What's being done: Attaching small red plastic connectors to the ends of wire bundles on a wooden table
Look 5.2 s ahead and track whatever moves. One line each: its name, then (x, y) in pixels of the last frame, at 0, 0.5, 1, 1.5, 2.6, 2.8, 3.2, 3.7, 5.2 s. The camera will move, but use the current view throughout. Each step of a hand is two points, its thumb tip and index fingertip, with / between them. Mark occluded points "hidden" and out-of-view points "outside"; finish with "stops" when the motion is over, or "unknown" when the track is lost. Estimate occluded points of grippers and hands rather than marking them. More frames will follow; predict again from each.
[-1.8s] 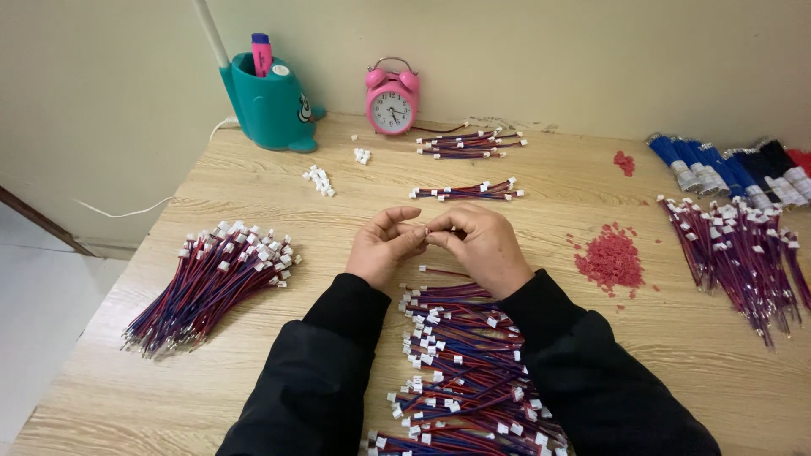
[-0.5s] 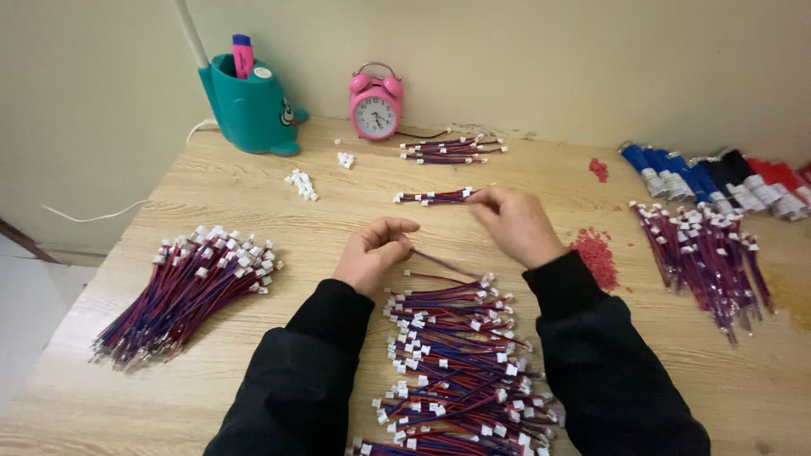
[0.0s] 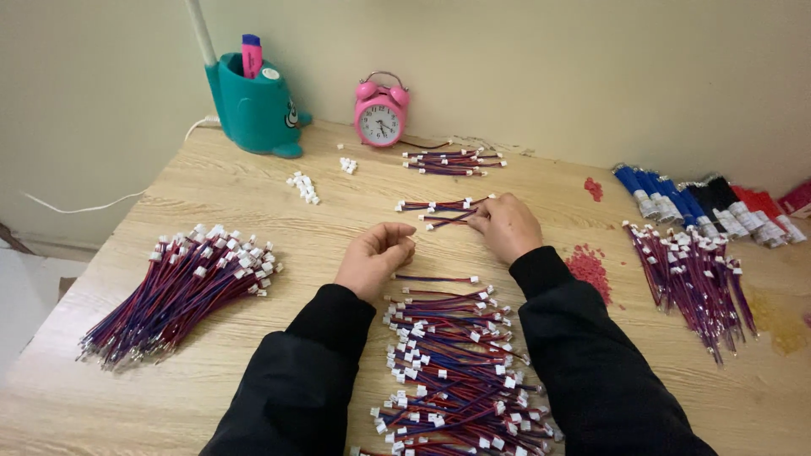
red and blue wire with white plugs: (449, 219) (440, 240) (449, 240) (448, 243) (449, 243) (442, 243) (425, 241) (419, 242) (419, 247)
right hand: (470, 222)/(477, 218) (469, 241)/(478, 236) (548, 251)/(551, 250) (541, 243)/(545, 249) (506, 224)/(508, 223) (474, 229)/(478, 221) (435, 252)/(431, 233) (422, 249)/(419, 239) (420, 252)/(419, 245)

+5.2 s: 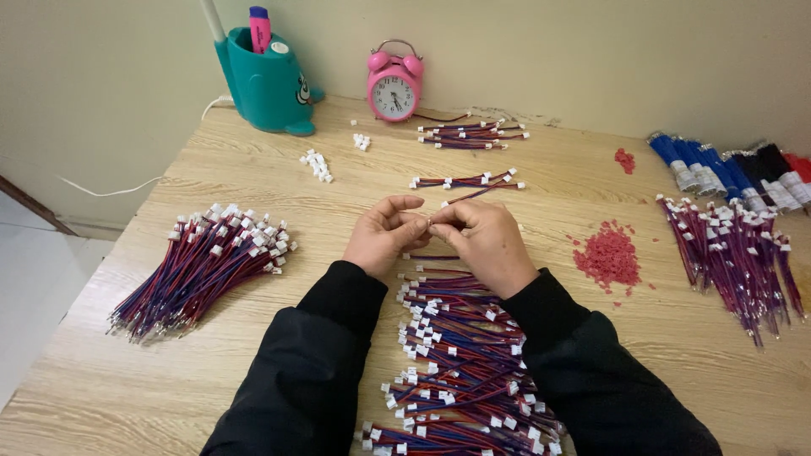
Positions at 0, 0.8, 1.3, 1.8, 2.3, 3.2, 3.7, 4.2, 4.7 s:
red and blue wire with white plugs: (432, 223) (433, 227) (452, 262) stops
red and blue wire with white plugs: (474, 194) (474, 194) (474, 194) (462, 202) (454, 224) (458, 230) (461, 227) (468, 238) (446, 233)
left hand: (425, 224)/(420, 203) (431, 228)/(427, 205) (425, 234)/(431, 210) (425, 223)/(421, 198) (430, 227)/(431, 217) (421, 223)/(423, 213) (427, 217)/(431, 213) (443, 219)/(445, 216) (436, 230)/(436, 213)
right hand: (433, 228)/(431, 220) (435, 235)/(433, 226) (490, 195)/(489, 186) (467, 204)/(473, 201) (464, 223)/(465, 224) (572, 226)/(573, 237) (582, 218)/(587, 209) (515, 196)/(512, 188) (450, 243)/(450, 230)

